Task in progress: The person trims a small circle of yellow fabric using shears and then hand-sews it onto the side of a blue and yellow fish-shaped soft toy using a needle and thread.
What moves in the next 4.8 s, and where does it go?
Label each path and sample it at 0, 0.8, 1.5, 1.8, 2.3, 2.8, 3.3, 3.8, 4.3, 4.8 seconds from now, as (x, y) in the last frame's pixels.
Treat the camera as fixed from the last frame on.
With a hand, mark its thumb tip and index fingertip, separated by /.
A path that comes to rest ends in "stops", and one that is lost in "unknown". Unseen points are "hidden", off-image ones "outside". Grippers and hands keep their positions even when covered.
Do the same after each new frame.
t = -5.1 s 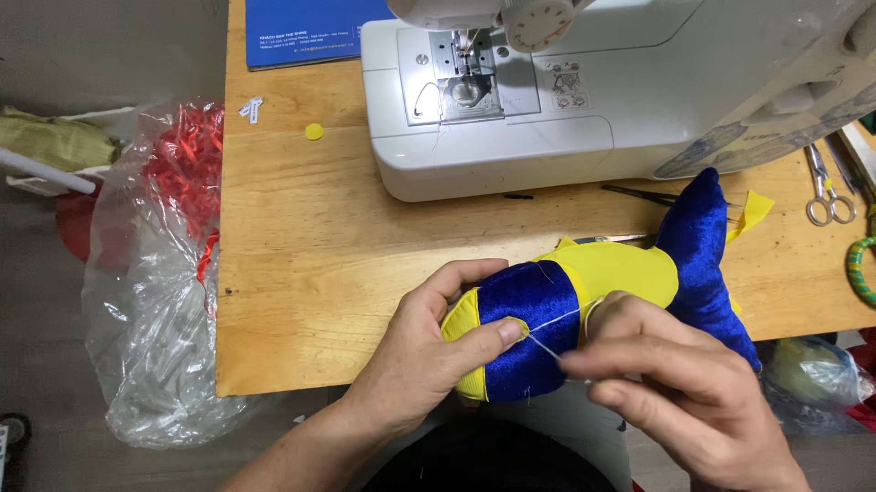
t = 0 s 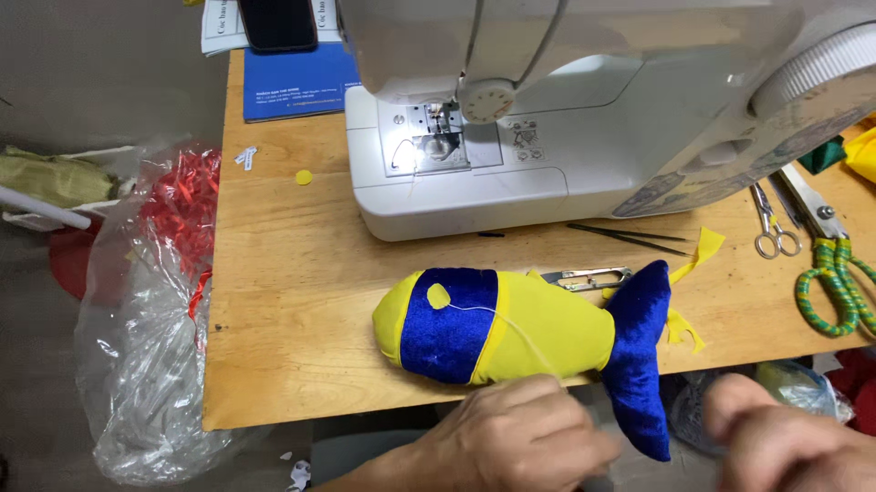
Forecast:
blue and yellow fish soft toy: (527, 328) (527, 328) (527, 328) (527, 328) (527, 328) (527, 328) (527, 328) (505, 327) (515, 318) (512, 314)
metal thread snips: (589, 279) (568, 276) (607, 262) (507, 285) (469, 280) (462, 275) (503, 287) (504, 299) (507, 292) (497, 285)
hand needle with white thread: (547, 369) (470, 428) (447, 320) (445, 311) (443, 311) (442, 308) (425, 307) (419, 322) (342, 374) (269, 377)
left hand: (597, 452)/(608, 441) (454, 434)/(460, 421) (464, 318)/(441, 317) (443, 324)/(435, 335) (442, 321)/(430, 325) (442, 320)/(431, 323) (409, 308)/(411, 301) (408, 322)/(419, 309) (310, 399)/(312, 402) (231, 411)/(251, 385)
right hand: outside (588, 286)/(585, 259) (610, 284)/(607, 258) (524, 314)/(505, 260) (491, 296)/(475, 259) (482, 294)/(466, 258) (489, 304)/(490, 265) (475, 309)/(483, 280) (483, 292)/(488, 272) (493, 288)/(463, 257)

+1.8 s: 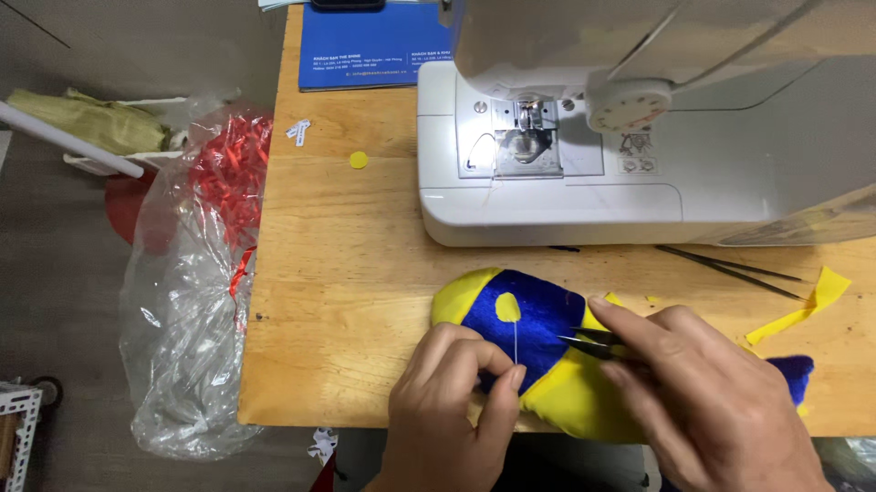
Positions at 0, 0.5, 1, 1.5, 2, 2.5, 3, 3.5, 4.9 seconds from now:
blue and yellow fish soft toy: (575, 362) (575, 362) (575, 362) (575, 362) (565, 357) (580, 350) (583, 347) (574, 337) (579, 438)
metal thread snips: (605, 344) (557, 330) (548, 323) (600, 348) (599, 360) (598, 347) (585, 335) (584, 324) hidden
hand needle with white thread: (516, 355) (515, 356) (515, 354) (493, 346) (480, 357) (384, 394) (309, 392) (222, 393) hidden
left hand: (512, 370)/(502, 382) (512, 368)/(499, 372) (513, 367)/(501, 371) (474, 346)/(475, 335) (469, 356)/(480, 339) (350, 418)/(351, 422) (267, 426)/(289, 398) (178, 419)/(191, 383) unknown
right hand: (613, 374)/(599, 305) (574, 344)/(561, 299) (562, 339)/(549, 295) (571, 354)/(576, 307) (551, 355)/(564, 321) (559, 333)/(570, 311) (573, 330)/(540, 289) (564, 323)/(544, 286) unknown

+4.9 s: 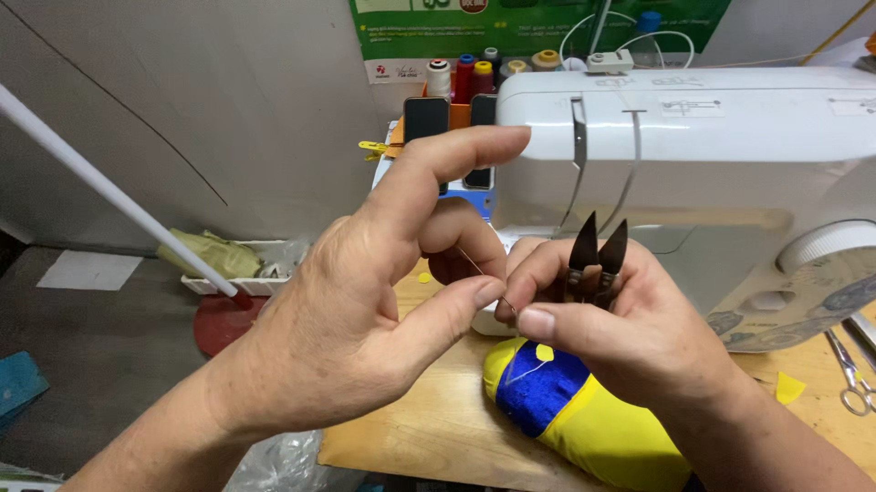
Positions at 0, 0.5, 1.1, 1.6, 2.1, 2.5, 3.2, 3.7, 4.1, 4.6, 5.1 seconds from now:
metal thread snips: (593, 271) (592, 274) (614, 335) (573, 316) (557, 320) (561, 321) (554, 298) (571, 286) (530, 272) (501, 311) (497, 345)
hand needle with white thread: (490, 283) (509, 306) (477, 321) (462, 324) (458, 337) (489, 345) (505, 329) (515, 320) (467, 328) (412, 335) (384, 365)
left hand: (482, 287)/(513, 140) (491, 294)/(508, 163) (467, 312)/(465, 190) (463, 329)/(472, 213) (457, 335)/(474, 238) (457, 329)/(470, 275) (435, 370)/(470, 362) (402, 351)/(446, 334) (363, 384)/(437, 350) (299, 379)/(356, 341) (257, 395)/(305, 359)
right hand: (525, 319)/(513, 311) (536, 318)/(528, 314) (535, 339)/(508, 339) (499, 354)/(492, 366) (497, 358)/(496, 374) (504, 341)/(508, 356) (515, 321)/(515, 329) (529, 301)/(526, 320) (488, 297)/(477, 301) (459, 333)/(442, 324) (455, 377)/(462, 380)

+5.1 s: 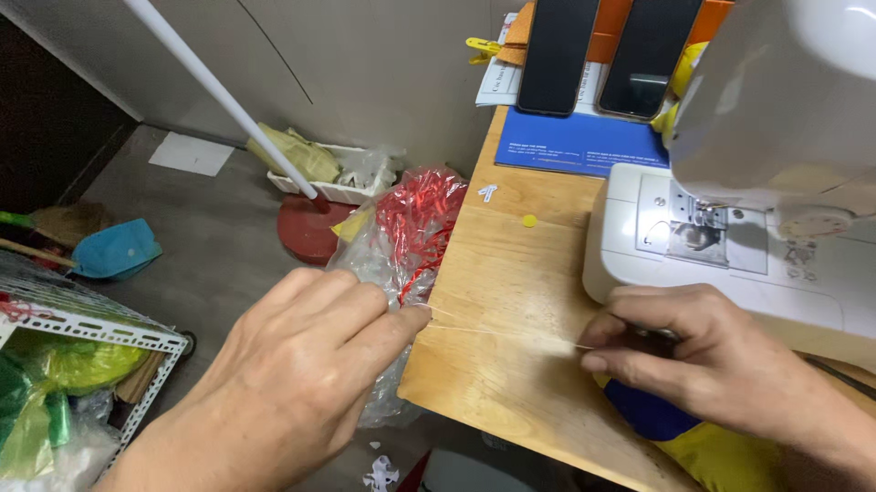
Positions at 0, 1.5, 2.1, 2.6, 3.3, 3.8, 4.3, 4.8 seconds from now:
blue and yellow fish soft toy: (684, 430) (684, 430) (684, 430) (684, 430) (693, 419) (689, 414) (682, 409) (717, 411)
metal thread snips: (654, 338) (656, 327) (643, 343) (751, 397) (715, 421) (721, 435) (699, 426) (807, 490)
hand needle with white thread: (506, 335) (414, 348) (366, 338) (310, 357) (609, 378) (632, 400) (623, 434) (676, 455)
left hand: (361, 345)/(419, 315) (330, 334)/(351, 307) (307, 287)/(292, 228) (300, 315)/(311, 297) (618, 386)/(610, 371) (621, 410)/(615, 413) (604, 471)/(601, 469) outside
right hand: (587, 363)/(592, 366) (603, 362)/(596, 350) (580, 406)/(573, 361) (678, 422)/(678, 375) (681, 413)/(657, 365) (671, 418)/(662, 369) (675, 415)/(651, 366) (751, 485)/(712, 443)

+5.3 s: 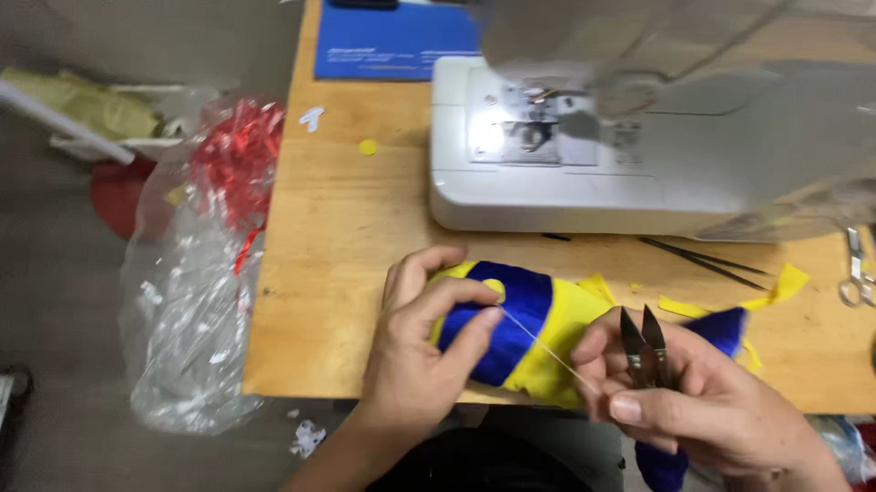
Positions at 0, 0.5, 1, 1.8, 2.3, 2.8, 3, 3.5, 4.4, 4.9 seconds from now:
blue and yellow fish soft toy: (561, 339) (573, 346) (572, 361) stops
metal thread snips: (647, 358) (767, 291) (791, 312) stops
hand needle with white thread: (582, 380) (579, 360) (552, 348) (733, 399) (678, 382) (598, 357) (550, 363) (542, 365) (534, 368) (536, 369)
left hand: (492, 314)/(493, 300) (477, 295)/(464, 261) (496, 315)/(494, 289) (490, 336)/(491, 303) (490, 339)/(492, 301) (494, 341)/(492, 297) (496, 342)/(495, 298) (507, 349)/(502, 303) stops
right hand: (608, 403)/(579, 366) (771, 311)/(773, 271) (560, 360)/(578, 362) (782, 407)/(746, 388) unknown

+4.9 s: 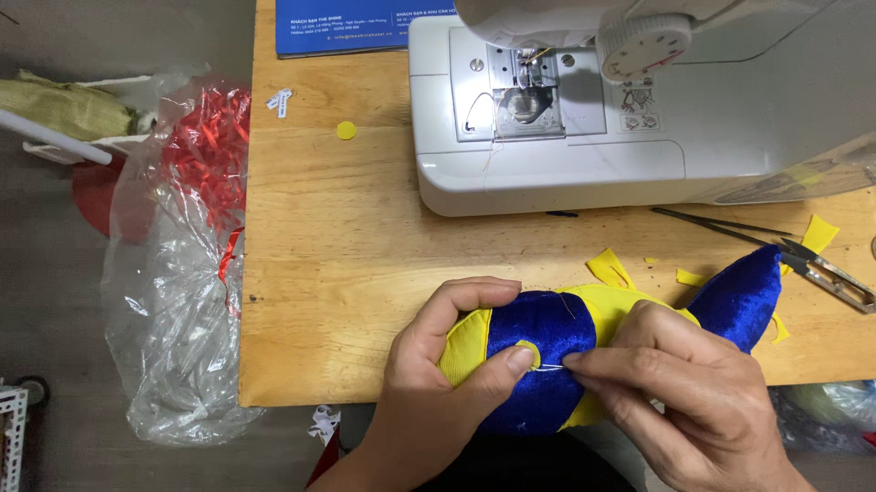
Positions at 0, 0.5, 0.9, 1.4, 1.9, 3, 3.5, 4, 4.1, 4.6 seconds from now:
blue and yellow fish soft toy: (595, 355) (597, 353) (598, 352) (599, 353) (603, 355) (602, 365) (605, 361) (613, 358) stops
hand needle with white thread: (552, 366) (555, 364) (554, 362) (554, 367) (565, 373) (606, 348) (627, 309) (632, 339) (634, 341) (645, 360)
left hand: (522, 352)/(513, 302) (522, 351)/(514, 297) (522, 349)/(515, 298) (533, 354)/(520, 302) (535, 362)/(523, 307) (539, 355)/(525, 303) (530, 339)/(521, 292) stops
right hand: (594, 380)/(571, 361) (600, 375)/(574, 361) (594, 373)/(575, 359) (578, 372)/(565, 360) (594, 378)/(579, 370) (692, 314)/(690, 321) (703, 320)/(679, 321) (669, 322)/(660, 322) (671, 321)/(669, 329) (683, 364)/(660, 362)

